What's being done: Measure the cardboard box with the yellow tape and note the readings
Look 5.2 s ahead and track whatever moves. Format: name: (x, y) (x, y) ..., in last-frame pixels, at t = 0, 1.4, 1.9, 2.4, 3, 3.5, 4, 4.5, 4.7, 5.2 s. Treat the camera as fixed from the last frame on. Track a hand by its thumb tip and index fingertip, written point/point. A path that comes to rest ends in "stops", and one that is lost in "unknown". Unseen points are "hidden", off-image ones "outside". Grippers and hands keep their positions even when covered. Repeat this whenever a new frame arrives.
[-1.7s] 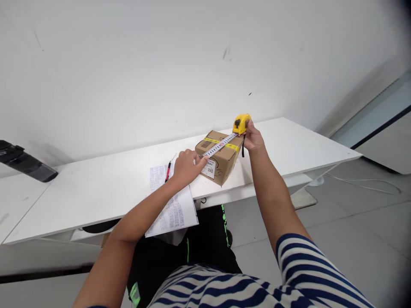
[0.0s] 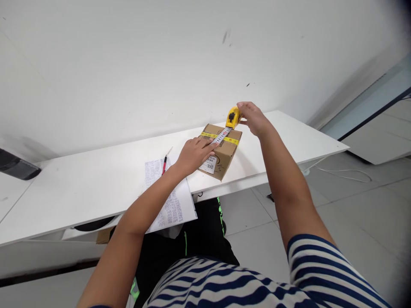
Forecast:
cardboard box with yellow tape: (220, 152) (220, 152) (220, 152) (220, 152) (220, 152) (220, 152) (220, 152) (215, 149) (207, 146) (198, 143)
yellow tape measure: (233, 117) (238, 116) (238, 116) (236, 116) (234, 116) (235, 117) (239, 112) (265, 104) (261, 118) (227, 138)
left hand: (212, 152)/(216, 146) (215, 150)/(218, 142) (215, 151)/(218, 142) (215, 152)/(218, 143) (212, 152)/(217, 145) (212, 153)/(216, 145) (211, 155)/(214, 141) (208, 157)/(209, 143) (200, 150)/(199, 139) (192, 158)/(181, 147)

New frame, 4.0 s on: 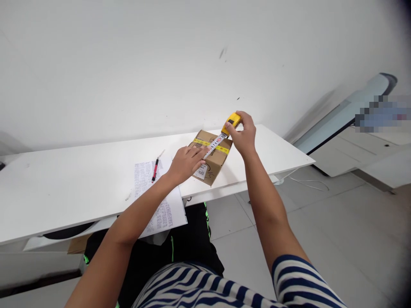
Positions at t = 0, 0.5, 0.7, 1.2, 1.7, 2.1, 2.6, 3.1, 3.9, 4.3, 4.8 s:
cardboard box with yellow tape: (212, 157) (208, 156) (201, 152) (191, 148) (201, 158) stops
yellow tape measure: (232, 123) (255, 118) (250, 130) (219, 146) (234, 157) (236, 171) (234, 172) (239, 146) (241, 147) (186, 199) (141, 162)
left hand: (204, 161)/(207, 148) (201, 163)/(203, 149) (193, 156)/(193, 144) (185, 163)/(175, 151) (197, 173)/(187, 149) (213, 180)/(208, 174) (211, 172)/(194, 181) (181, 152)/(174, 163) (184, 145)/(170, 156) (173, 196)/(161, 211) (137, 157)/(147, 159)
right hand: (226, 124)/(233, 113) (250, 119)/(262, 105) (250, 125)/(258, 121) (224, 141)/(223, 143) (240, 154)/(231, 152) (228, 185)/(243, 159) (225, 182)/(243, 157) (237, 152)/(237, 135) (235, 156)/(244, 136) (184, 214)/(192, 188) (155, 170)/(159, 157)

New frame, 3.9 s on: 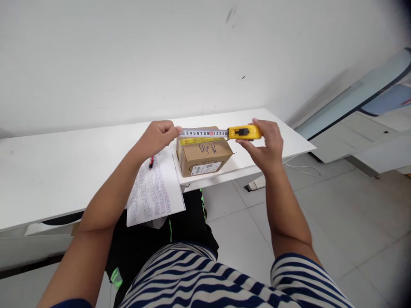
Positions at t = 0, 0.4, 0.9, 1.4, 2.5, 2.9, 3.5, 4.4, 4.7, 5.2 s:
yellow tape measure: (245, 133) (184, 189) (134, 149) hidden (145, 146) stops
red and black pen: (152, 163) (152, 163) (152, 163) (153, 161) (172, 151) stops
left hand: (181, 130)/(166, 143) (170, 186)/(157, 201) (128, 144)/(140, 147) unknown
right hand: (236, 142)/(248, 120) (181, 203)/(190, 178) (150, 158)/(154, 144) (159, 153)/(154, 152) (159, 153)/(166, 158) (159, 152)/(165, 158) (159, 152)/(167, 158) (160, 152)/(169, 157) (160, 152)/(170, 157) (157, 149)/(164, 156)

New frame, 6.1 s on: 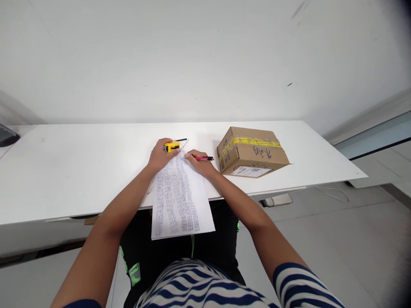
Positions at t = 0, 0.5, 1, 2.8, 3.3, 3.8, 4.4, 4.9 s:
yellow tape measure: (171, 147) (172, 147) (172, 147) (344, 147) (307, 140) (294, 184) (269, 162) (267, 157)
red and black pen: (201, 158) (200, 159) (200, 160) (177, 162) stops
left hand: (179, 150)/(172, 142) (179, 150)/(172, 142) (180, 150)/(172, 142) (251, 133)/(237, 144) (239, 137)/(231, 144) (268, 96)/(261, 107) (259, 119)/(246, 127) (256, 121)/(245, 128)
right hand: (185, 154)/(186, 159) (185, 155)/(185, 160) (184, 155)/(185, 160) (326, 150)/(341, 129) (301, 140)/(306, 127) (289, 185)/(331, 184) (273, 172)/(283, 163) (265, 164)/(290, 150)

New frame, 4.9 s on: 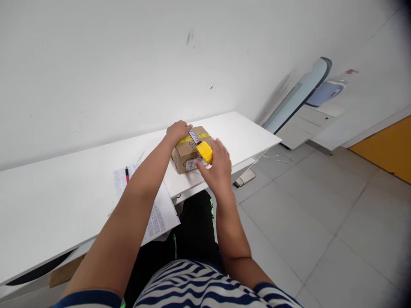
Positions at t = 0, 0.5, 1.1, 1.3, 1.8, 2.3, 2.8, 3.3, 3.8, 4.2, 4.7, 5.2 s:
yellow tape measure: (205, 151) (210, 153) (221, 159) (222, 159) (223, 164) (230, 131) (222, 136) (211, 197) (111, 158) (111, 162) stops
red and black pen: (127, 175) (127, 175) (127, 175) (127, 175) (127, 175) (127, 175) (127, 175) (127, 175) (127, 175) (132, 190) (123, 192) (141, 186)
left hand: (191, 126)/(187, 133) (188, 119)/(184, 133) (163, 147)/(161, 146) (155, 138)/(159, 139) (214, 155)/(189, 171) (165, 138)/(158, 149) (176, 140)/(167, 153) (171, 189)/(158, 201) (97, 152)/(116, 153) (94, 156)/(109, 157) (93, 156)/(107, 157) (93, 156)/(105, 161)
right hand: (197, 159)/(211, 143) (200, 156)/(212, 152) (219, 154)/(225, 156) (218, 158)/(227, 156) (210, 180)/(221, 154) (227, 131)/(233, 118) (218, 138)/(224, 122) (205, 208)/(214, 188) (114, 166)/(110, 149) (128, 180)/(127, 172) (132, 177)/(122, 180) (140, 177)/(132, 178)

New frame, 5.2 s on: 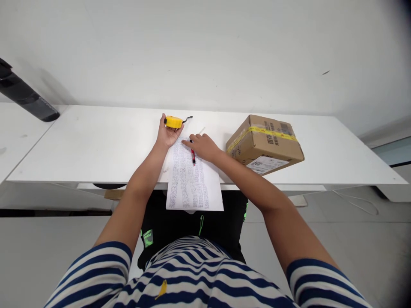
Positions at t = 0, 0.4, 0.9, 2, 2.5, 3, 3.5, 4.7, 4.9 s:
yellow tape measure: (173, 122) (180, 124) (191, 132) (193, 137) (193, 137) (194, 137) (194, 142) (401, 117) (344, 121)
red and black pen: (193, 154) (199, 146) (217, 141) (218, 141) (218, 142) (218, 142) (219, 144) hidden hidden
left hand: (164, 111)/(171, 119) (172, 111)/(180, 119) (188, 119)/(192, 125) (192, 124)/(193, 126) (193, 123)/(193, 127) (194, 124)/(193, 127) (196, 131)/(194, 129) (283, 98)/(264, 111) (265, 115)/(248, 128)
right hand: (194, 146)/(186, 144) (200, 143)/(197, 141) (201, 137)/(207, 149) (203, 141)/(212, 148) (203, 141)/(213, 147) (204, 141)/(212, 148) (205, 137)/(208, 146) outside/(385, 103) (386, 109)/(336, 105)

